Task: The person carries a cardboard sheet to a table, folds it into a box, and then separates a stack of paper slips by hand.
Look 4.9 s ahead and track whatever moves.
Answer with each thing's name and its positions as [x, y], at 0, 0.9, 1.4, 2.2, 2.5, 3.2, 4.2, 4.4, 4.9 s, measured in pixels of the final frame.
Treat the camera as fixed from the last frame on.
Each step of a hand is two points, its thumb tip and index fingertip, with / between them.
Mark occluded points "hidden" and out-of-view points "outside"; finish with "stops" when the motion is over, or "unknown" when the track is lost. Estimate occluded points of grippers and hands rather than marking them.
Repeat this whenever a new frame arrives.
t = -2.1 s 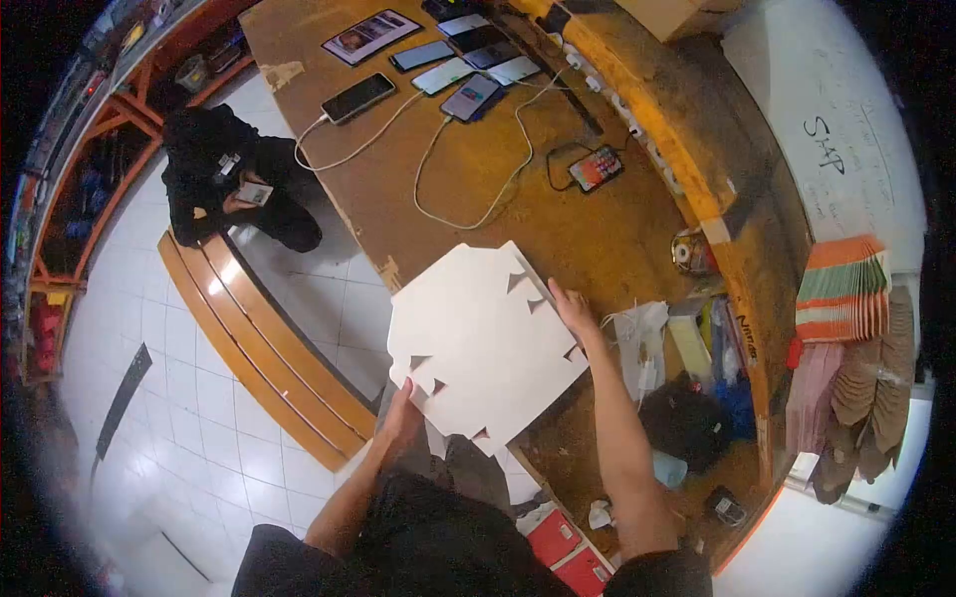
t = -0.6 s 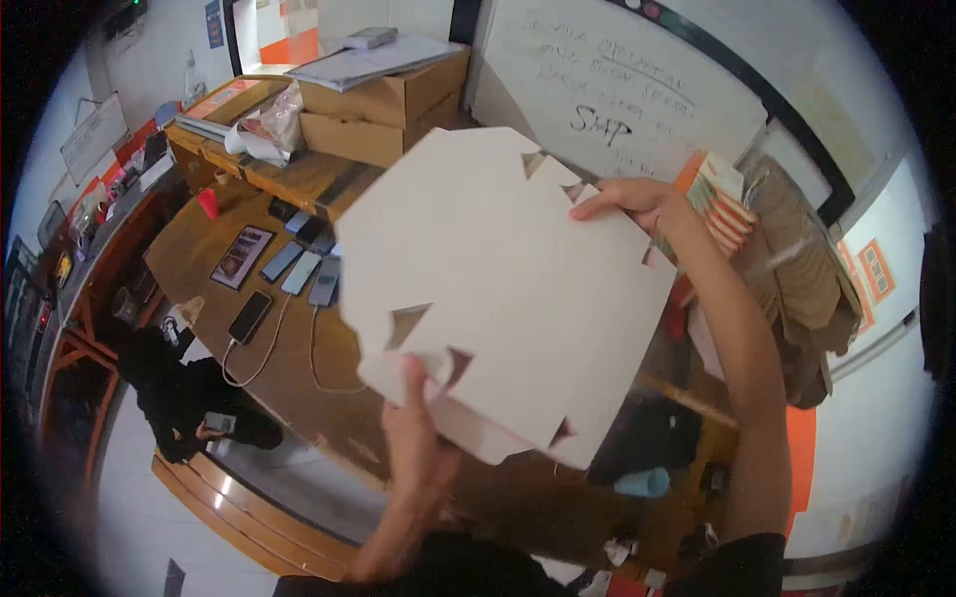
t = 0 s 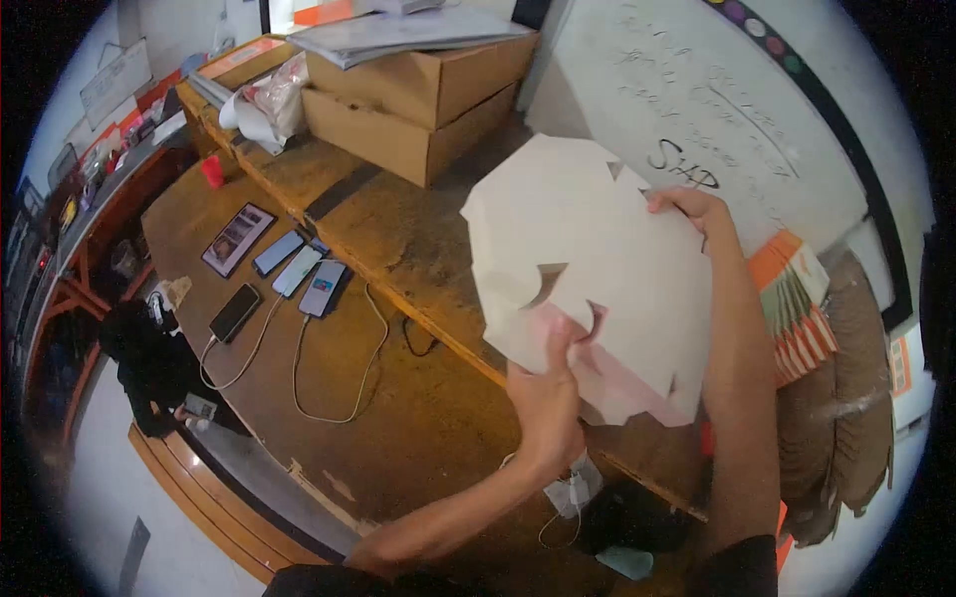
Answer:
stack of white die-cut cardboard sheets: [590, 276] [598, 279] [649, 353] hidden hidden hidden hidden hidden hidden
left hand: [550, 320]/[548, 313] [561, 350]/[527, 395] [487, 479]/[476, 504] outside outside unknown
right hand: [649, 206]/[638, 210] [647, 211]/[644, 197] [721, 515]/[745, 506] outside outside unknown

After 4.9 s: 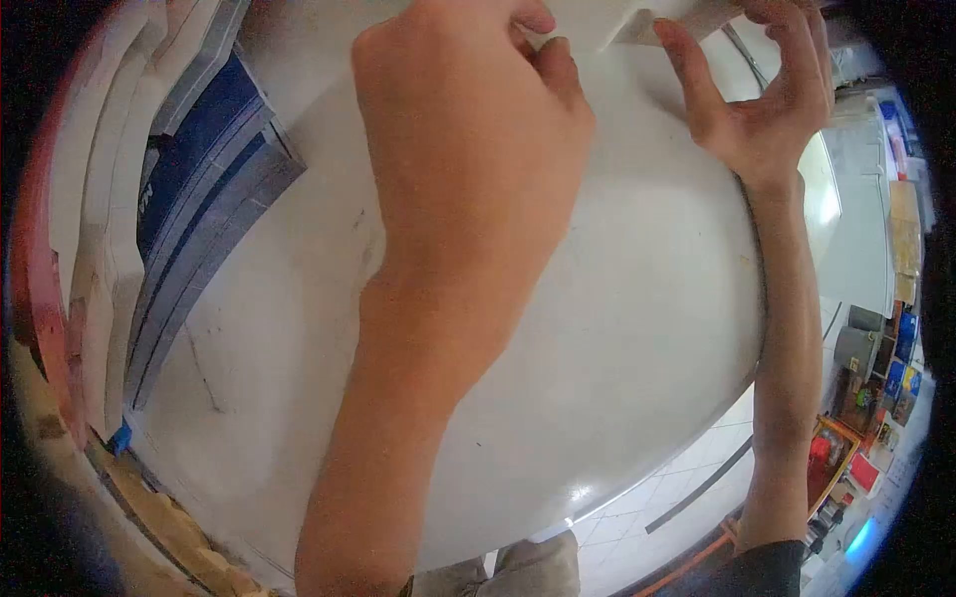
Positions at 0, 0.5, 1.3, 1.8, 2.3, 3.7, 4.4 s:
left hand: [575, 67]/[556, 71] [584, 70]/[572, 76] [562, 71]/[559, 80] [527, 68]/[531, 82] [565, 15]/outside outside outside
right hand: [677, 19]/outside [648, 19]/outside [637, 28]/outside [630, 39]/outside [785, 17]/[795, 5] unknown

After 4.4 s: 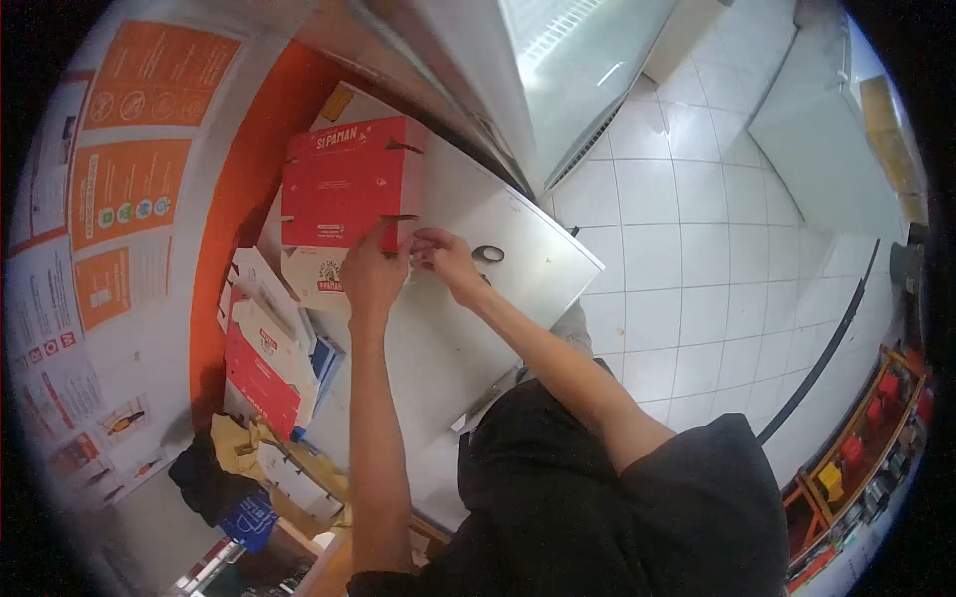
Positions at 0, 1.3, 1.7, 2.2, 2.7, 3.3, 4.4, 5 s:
stack of red and cream box blanks: [347, 209] [344, 202] [342, 199] [347, 213] [324, 250] [413, 402] [397, 380] [404, 386]
left hand: [401, 243]/[382, 224] [409, 235]/[392, 222] [385, 237]/[376, 222] [372, 388]/[359, 381] [332, 402]/[342, 375] [418, 466]/[410, 462] [379, 442]/[379, 434] [385, 460]/[383, 444]
right hand: [426, 253]/[413, 234] [419, 241]/[412, 233] [379, 224]/[394, 232] [364, 240]/[379, 218] [330, 301]/[329, 264] [458, 443]/[457, 431] [415, 361]/[394, 330] [425, 350]/[435, 334]

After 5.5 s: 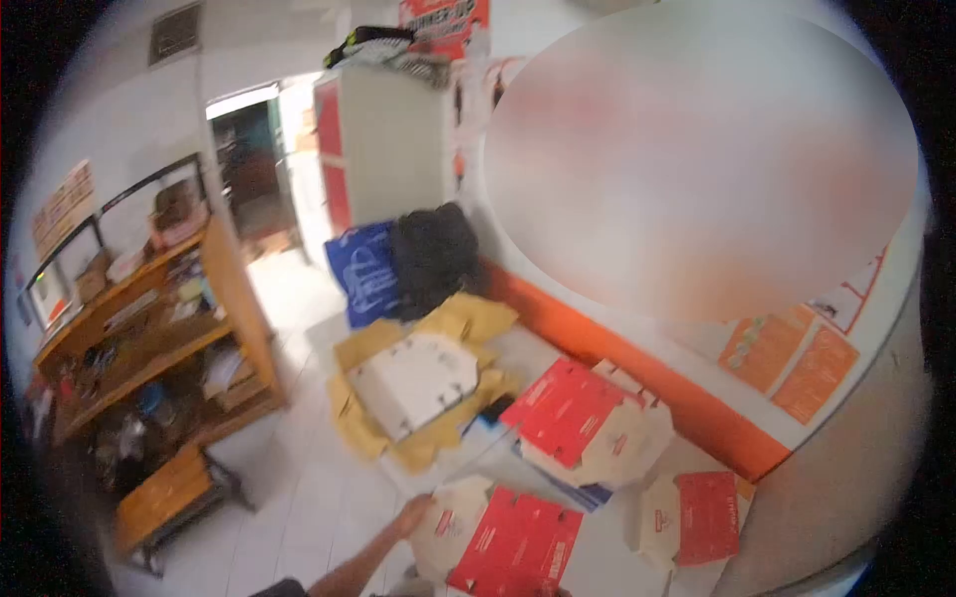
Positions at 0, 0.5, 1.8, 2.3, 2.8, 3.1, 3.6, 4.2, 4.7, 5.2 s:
stack of red and cream box blanks: [500, 540] hidden [417, 387] [421, 392] [431, 398] [442, 412] [422, 444] stops

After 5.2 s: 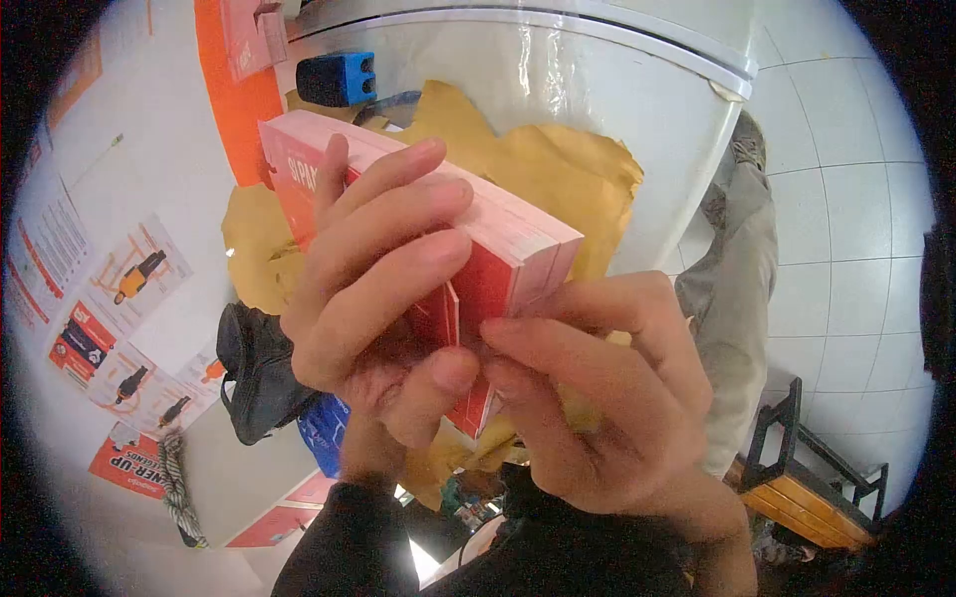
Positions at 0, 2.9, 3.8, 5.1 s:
stack of red and cream box blanks: [441, 254] [471, 392] [463, 397] [443, 332]
left hand: [477, 390]/[439, 229] [395, 405]/[372, 251] [395, 426]/[419, 227] [411, 298]/[370, 127]

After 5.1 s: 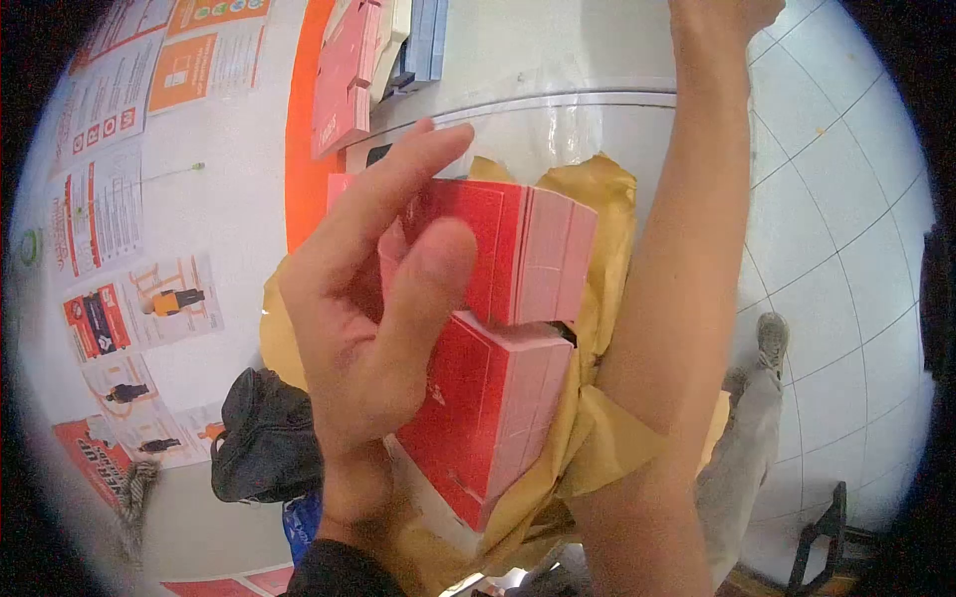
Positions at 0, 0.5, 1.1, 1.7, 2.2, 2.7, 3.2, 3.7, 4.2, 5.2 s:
stack of red and cream box blanks: [478, 321] [485, 308] [487, 332] [491, 335] [500, 334] [513, 332] [524, 323] [533, 323] [493, 288] [482, 209]
left hand: [461, 234]/[448, 140] [538, 303]/[449, 143] [470, 309]/[464, 209] [464, 309]/[441, 202] unknown

